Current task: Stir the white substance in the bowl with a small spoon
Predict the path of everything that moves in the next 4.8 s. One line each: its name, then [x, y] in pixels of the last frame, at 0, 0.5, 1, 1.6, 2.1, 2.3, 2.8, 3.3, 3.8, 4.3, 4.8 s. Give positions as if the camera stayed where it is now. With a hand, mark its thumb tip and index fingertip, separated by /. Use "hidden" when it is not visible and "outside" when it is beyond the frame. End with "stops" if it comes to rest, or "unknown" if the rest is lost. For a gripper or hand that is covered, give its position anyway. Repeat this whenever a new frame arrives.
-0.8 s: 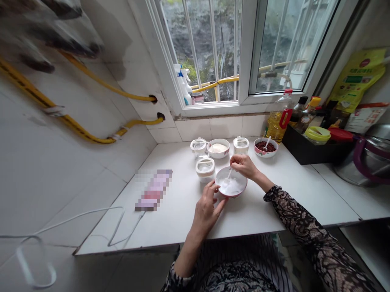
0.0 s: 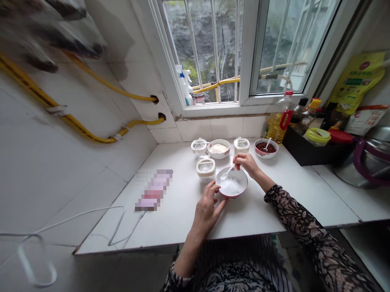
small white plastic spoon: [228, 172] [217, 164] [234, 170] [233, 171] [223, 161] [216, 160] [231, 163] [232, 172] stops
right hand: [235, 162]/[234, 163] [224, 162]/[222, 165] [238, 161]/[238, 163] [238, 160]/[237, 162] [232, 157]/[231, 157] [226, 158]/[225, 158] [238, 157]/[235, 158] [237, 164]/[235, 166] [239, 159]/[237, 161] stops

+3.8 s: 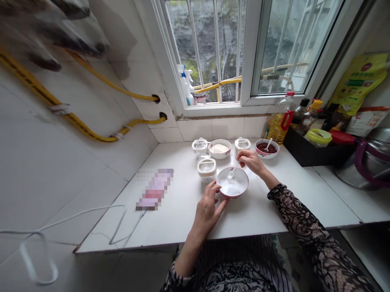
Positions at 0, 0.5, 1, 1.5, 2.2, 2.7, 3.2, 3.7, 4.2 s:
small white plastic spoon: [233, 170] [234, 171] [232, 171] [224, 158] [236, 168] [235, 172] [234, 171] [218, 160] [233, 167]
right hand: [240, 160]/[238, 161] [239, 162]/[237, 163] [239, 161]/[237, 162] [234, 154]/[233, 154] [241, 160]/[239, 162] [240, 161]/[238, 163] [240, 159]/[239, 161] [226, 159]/[226, 160] [240, 159]/[238, 161]

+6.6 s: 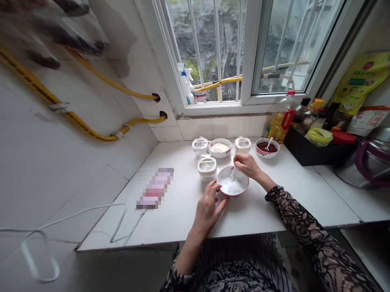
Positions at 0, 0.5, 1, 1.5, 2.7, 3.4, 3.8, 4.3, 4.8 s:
small white plastic spoon: [233, 172] [233, 170] [230, 164] [216, 163] [231, 171] [230, 165] [217, 160] [209, 161] [217, 159]
right hand: [237, 164]/[235, 166] [238, 160]/[237, 162] [238, 157]/[237, 157] [224, 162]/[222, 165] [238, 162]/[235, 163] [239, 158]/[238, 158] [224, 160]/[222, 161] [217, 160]/[213, 164] [225, 156]/[222, 158]

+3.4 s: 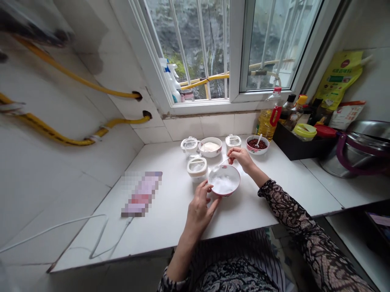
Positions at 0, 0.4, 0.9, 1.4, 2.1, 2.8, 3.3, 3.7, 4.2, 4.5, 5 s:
small white plastic spoon: [221, 164] [207, 159] [199, 161] [207, 158] [222, 171] [221, 171] [223, 170] [224, 169] [216, 161] [205, 164] [222, 168]
right hand: [230, 156]/[228, 156] [215, 159]/[212, 160] [207, 159]/[203, 164] [215, 155]/[212, 157] [228, 164]/[225, 166] [229, 163]/[226, 163] [229, 163]/[225, 167] [231, 161]/[228, 162] [226, 156]/[224, 156] [213, 163]/[211, 165] [229, 160]/[227, 162]

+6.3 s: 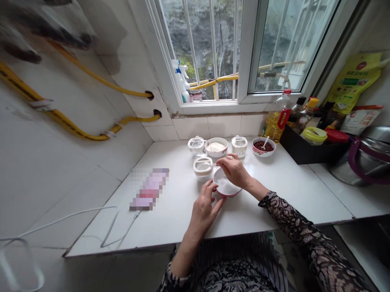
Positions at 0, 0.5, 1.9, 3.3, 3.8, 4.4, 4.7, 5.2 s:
small white plastic spoon: [211, 165] [230, 168] [214, 160] [228, 172] stops
right hand: [219, 163]/[217, 167] [238, 160]/[235, 161] [222, 157]/[222, 157] [232, 168]/[228, 171] [231, 169]/[226, 172] [232, 165]/[229, 168] [236, 161]/[233, 162] [234, 163]/[232, 164]

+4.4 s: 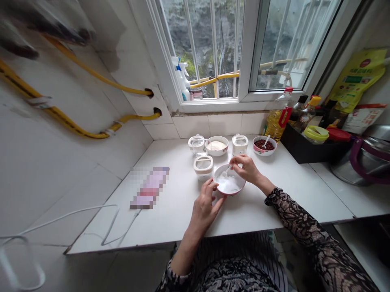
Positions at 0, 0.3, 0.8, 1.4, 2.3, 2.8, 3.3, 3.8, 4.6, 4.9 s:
small white plastic spoon: [227, 170] [229, 169] [228, 169] [224, 161] [230, 167] [227, 170] [227, 170] [229, 169] [227, 169] [226, 164]
right hand: [233, 163]/[230, 166] [236, 160]/[234, 161] [235, 162]/[232, 163] [232, 156]/[232, 155] [237, 159]/[233, 161] [233, 162]/[230, 164] [231, 164]/[228, 166] [236, 162]/[232, 164] [235, 161]/[232, 162] [234, 157]/[233, 158]

